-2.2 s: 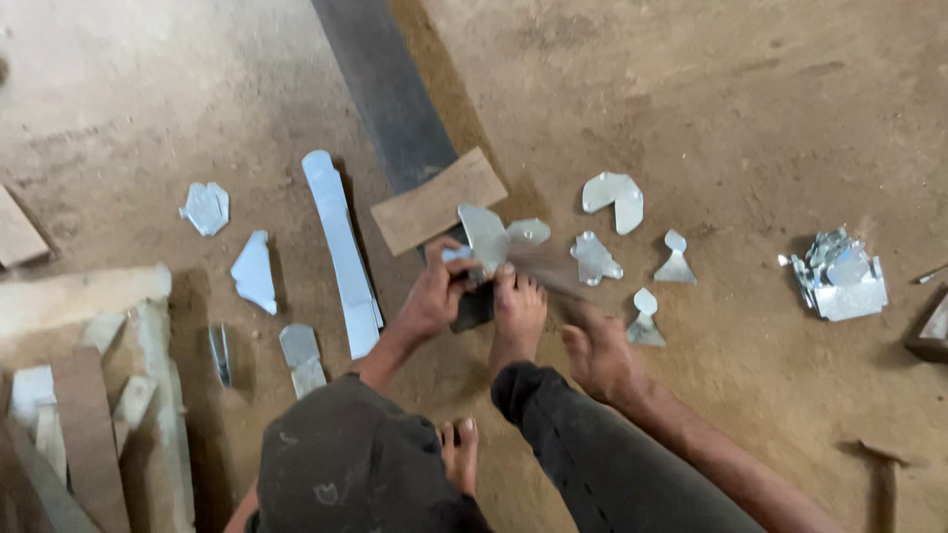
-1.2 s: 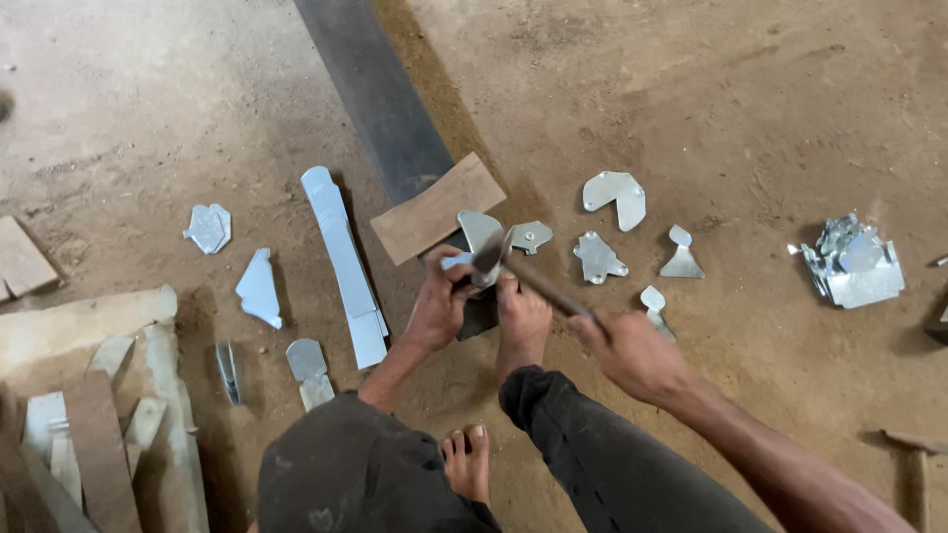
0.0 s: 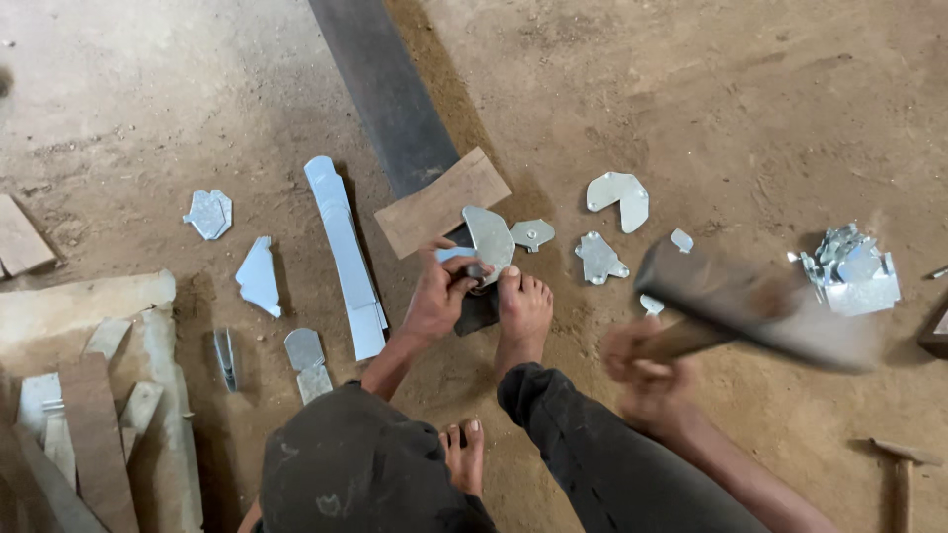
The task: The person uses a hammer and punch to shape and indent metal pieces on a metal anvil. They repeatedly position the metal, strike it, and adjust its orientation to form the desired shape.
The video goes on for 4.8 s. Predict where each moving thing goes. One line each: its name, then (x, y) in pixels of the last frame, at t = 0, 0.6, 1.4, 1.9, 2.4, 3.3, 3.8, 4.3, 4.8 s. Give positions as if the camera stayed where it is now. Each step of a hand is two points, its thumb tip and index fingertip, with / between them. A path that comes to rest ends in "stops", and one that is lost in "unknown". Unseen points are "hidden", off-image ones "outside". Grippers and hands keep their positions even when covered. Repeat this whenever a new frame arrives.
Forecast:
wooden-handled hammer: (711, 323) (586, 276) (524, 306) (541, 352) (588, 395) stops
short steel punch: (472, 272) (461, 261) (453, 252) (438, 250) (438, 383) (431, 374) stops
stack of V-notched metal plates: (487, 246) (489, 246) (484, 250) (484, 250) (484, 250) (486, 263) (475, 260) (481, 266) (480, 267)
left hand: (468, 276)/(454, 248) (461, 267)/(438, 241) (451, 261)/(427, 242) (434, 253)/(418, 232) (443, 393)/(436, 366) (458, 275)/(456, 263) (453, 279)/(447, 261) (455, 284)/(449, 270) (452, 285)/(447, 272)
right hand: (624, 332)/(624, 342) (607, 343)/(617, 348) (561, 353)/(584, 356) (574, 385)/(583, 384) (532, 326)/(536, 312) (505, 286)/(511, 274) (516, 288)/(535, 285) (516, 282)/(524, 280) (518, 280)/(523, 280)

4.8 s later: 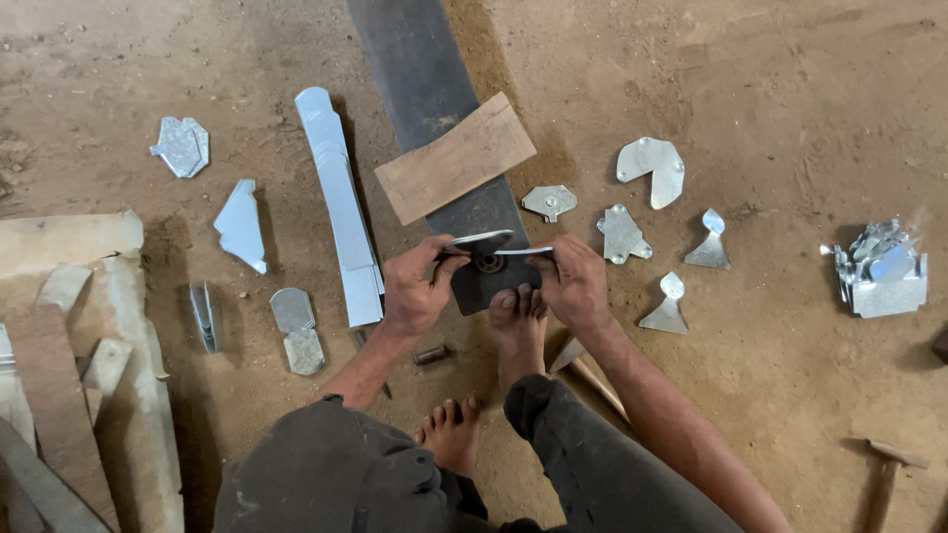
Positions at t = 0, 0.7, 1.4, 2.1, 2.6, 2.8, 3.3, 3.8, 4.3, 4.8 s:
wooden-handled hammer: (594, 383) (594, 383) (594, 383) (594, 383) (594, 383) (594, 383) (594, 383) (594, 383) (594, 383) (629, 362)
short steel punch: (431, 354) (431, 354) (431, 354) (431, 354) (431, 354) (431, 354) (436, 339) (478, 234) (488, 245) (496, 251)
stack of V-notched metal plates: (498, 244) (485, 222) (485, 229) (480, 227) (482, 222) (483, 222) (484, 225) (486, 211) stops
left hand: (461, 257)/(457, 242) (442, 236)/(425, 207) (459, 251)/(431, 207) (429, 234)/(436, 219) (442, 223)/(422, 196) (433, 316)/(425, 305) (433, 354)/(440, 337) (480, 248)/(497, 226) stops
right hand: (534, 257)/(540, 257) (527, 243)/(535, 254) (530, 248)/(540, 257) (525, 231)/(518, 226) (527, 241)/(533, 252) (529, 244)/(535, 255) (531, 245)/(537, 254) (527, 246)/(532, 257) (529, 287)/(539, 276) (520, 264)/(524, 257)

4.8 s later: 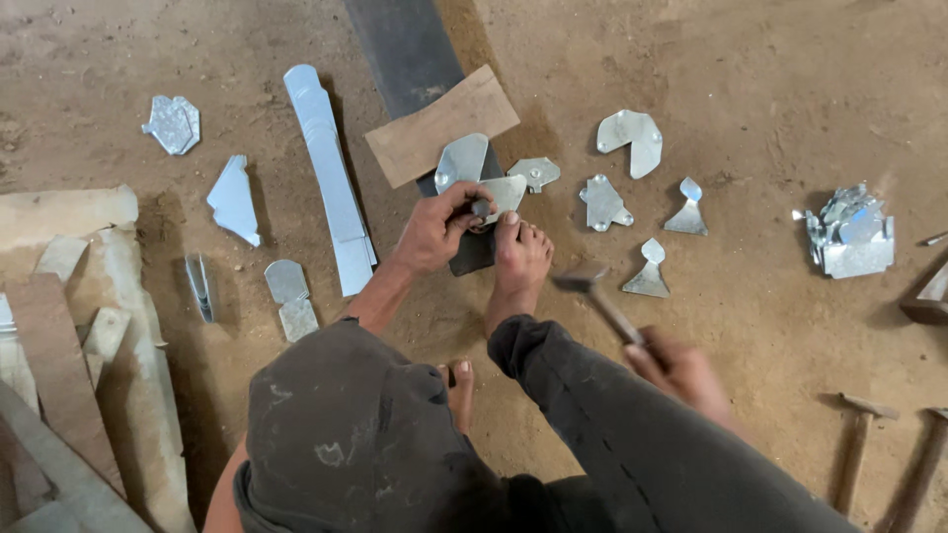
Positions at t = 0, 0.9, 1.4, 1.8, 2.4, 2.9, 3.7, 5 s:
wooden-handled hammer: (612, 317) (635, 258) (589, 216) (682, 267) (772, 219) (541, 231) (593, 192) (551, 256)
short steel punch: (481, 209) (483, 212) (475, 200) (478, 209) (470, 204) (472, 205) (475, 205) (455, 183)
left hand: (471, 214)/(482, 197) (467, 216)/(458, 183) (465, 206)/(447, 174) (462, 212)/(457, 181) (462, 210)/(447, 181) (465, 212)/(457, 172) (468, 211)/(452, 182) (453, 191)/(425, 173)
right hand: (507, 231)/(510, 224) (592, 271)/(598, 291) (597, 281)/(598, 291) (599, 276)/(595, 291) (518, 226)/(516, 221) (591, 274)/(590, 271) (615, 265)/(613, 270) (570, 297)/(588, 298)

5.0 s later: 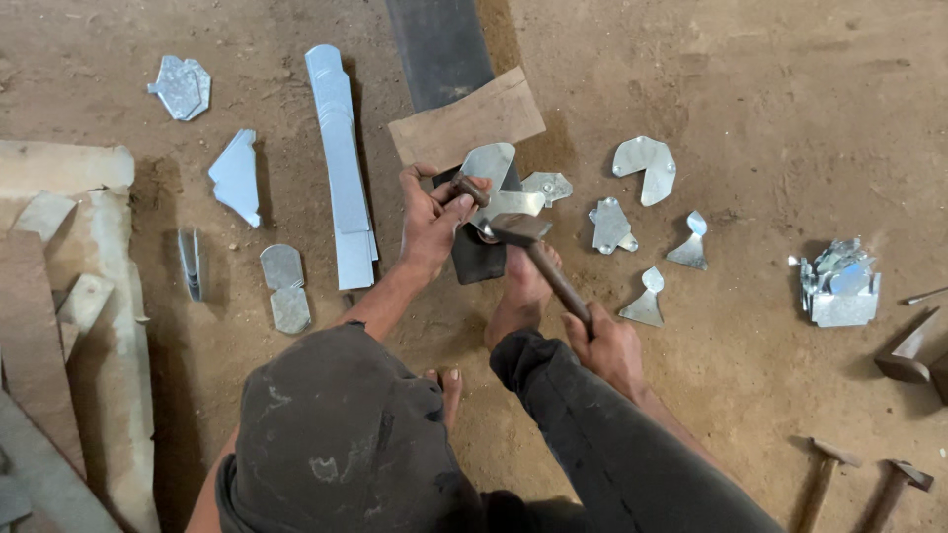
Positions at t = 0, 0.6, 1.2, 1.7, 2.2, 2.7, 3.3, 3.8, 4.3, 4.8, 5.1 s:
wooden-handled hammer: (551, 271) (619, 382) (581, 384) stops
short steel punch: (471, 190) (457, 202) (421, 321) (421, 321) (421, 321) (421, 321) (421, 321) (421, 321) (421, 321) (421, 321) (428, 294)
stack of V-notched metal plates: (493, 181) (493, 181) (479, 201) (515, 202) (513, 205) (507, 166) (509, 166) (509, 193) (515, 183) stops
thin plywood board: (465, 121) (465, 121) (465, 121) (465, 121) (465, 121) (465, 121) (469, 135) (473, 149) stops
left hand: (466, 195)/(440, 174) (453, 211)/(447, 186) (429, 284)/(425, 267) (467, 212)/(490, 194) (453, 211)/(485, 183) (477, 177)/(478, 151) (441, 193)/(442, 120) (459, 203)/(474, 177) (461, 190)/(473, 169) (434, 228)/(428, 229) (416, 354)/(417, 320)
right hand: (568, 316)/(585, 319) (502, 274)/(505, 262) (517, 214)/(518, 216) (526, 228)/(531, 201) (519, 219)/(517, 207) (529, 197)/(531, 204) (536, 197)/(535, 204) (520, 218)/(525, 208) (529, 210)/(537, 195) (527, 209)/(528, 212) (530, 207)/(531, 214)

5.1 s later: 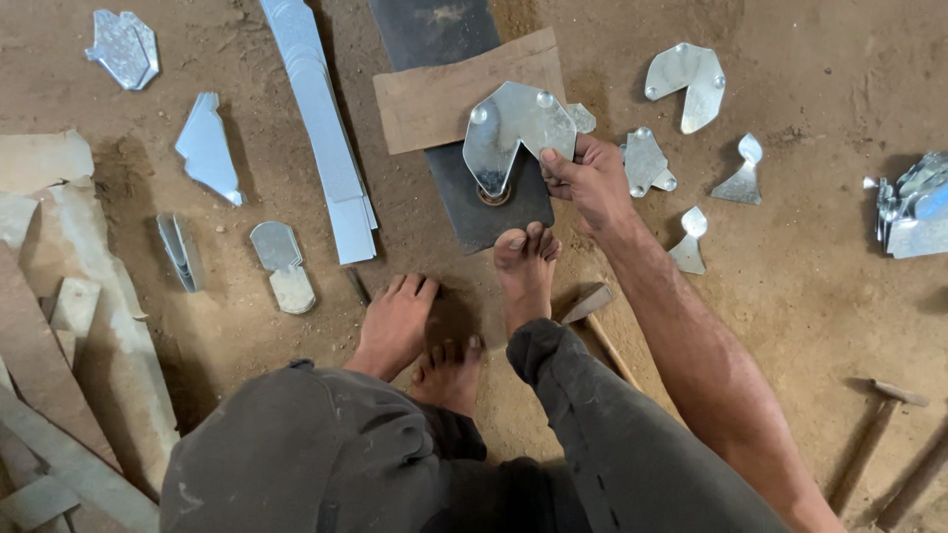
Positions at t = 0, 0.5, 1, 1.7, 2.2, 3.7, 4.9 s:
wooden-handled hammer: (610, 349) (610, 349) (610, 349) (610, 349) (610, 349) (636, 138) (582, 151)
short steel punch: (433, 267) (440, 212) (494, 165) stops
left hand: (431, 322)/(429, 286) (438, 234)/(454, 210) (492, 182)/(509, 157) (485, 183)/(502, 157) (484, 180)/(503, 162) (484, 169)/(469, 141) (477, 171)/(464, 125)
right hand: (544, 151)/(546, 159) (545, 152)/(548, 159) (546, 155)/(546, 158) (548, 156)/(550, 164) (567, 172)/(571, 167) (650, 245)/(635, 269) (629, 257)/(634, 288)

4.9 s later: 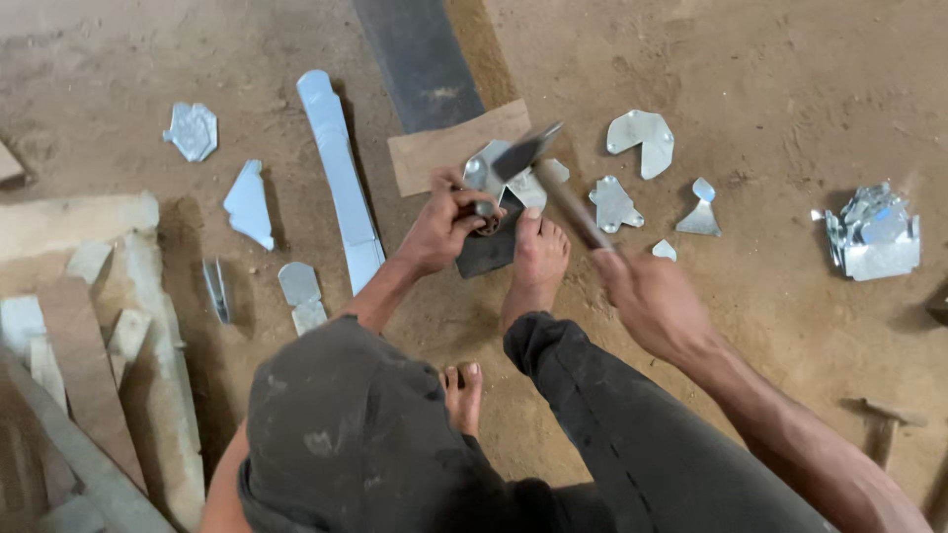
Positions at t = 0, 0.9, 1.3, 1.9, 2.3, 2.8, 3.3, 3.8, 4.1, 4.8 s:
wooden-handled hammer: (560, 195) (540, 233) (734, 185) (680, 196) (708, 262) (540, 234) (544, 244) (529, 242) (546, 240) (617, 371)
short steel punch: (484, 209) (479, 213) (488, 215) (480, 202) (483, 204) (475, 196) (468, 188) (472, 183) (476, 181) (438, 334)
left hand: (471, 213)/(459, 175) (475, 216)/(467, 185) (472, 217)/(470, 187) (478, 210)/(464, 185) (477, 211)/(463, 186) (475, 212)/(467, 178) (465, 197)/(434, 162) (465, 191)/(439, 158) (469, 183)/(445, 151) (449, 349)/(438, 322)
right hand: (604, 275)/(614, 305) (602, 283)/(609, 304) (640, 243)/(604, 245) (606, 243)/(599, 241) (572, 249)/(580, 256) (570, 271)/(591, 277) (558, 275)/(571, 280) (549, 273)/(569, 273) (548, 271)/(568, 279) (523, 184)/(533, 182)

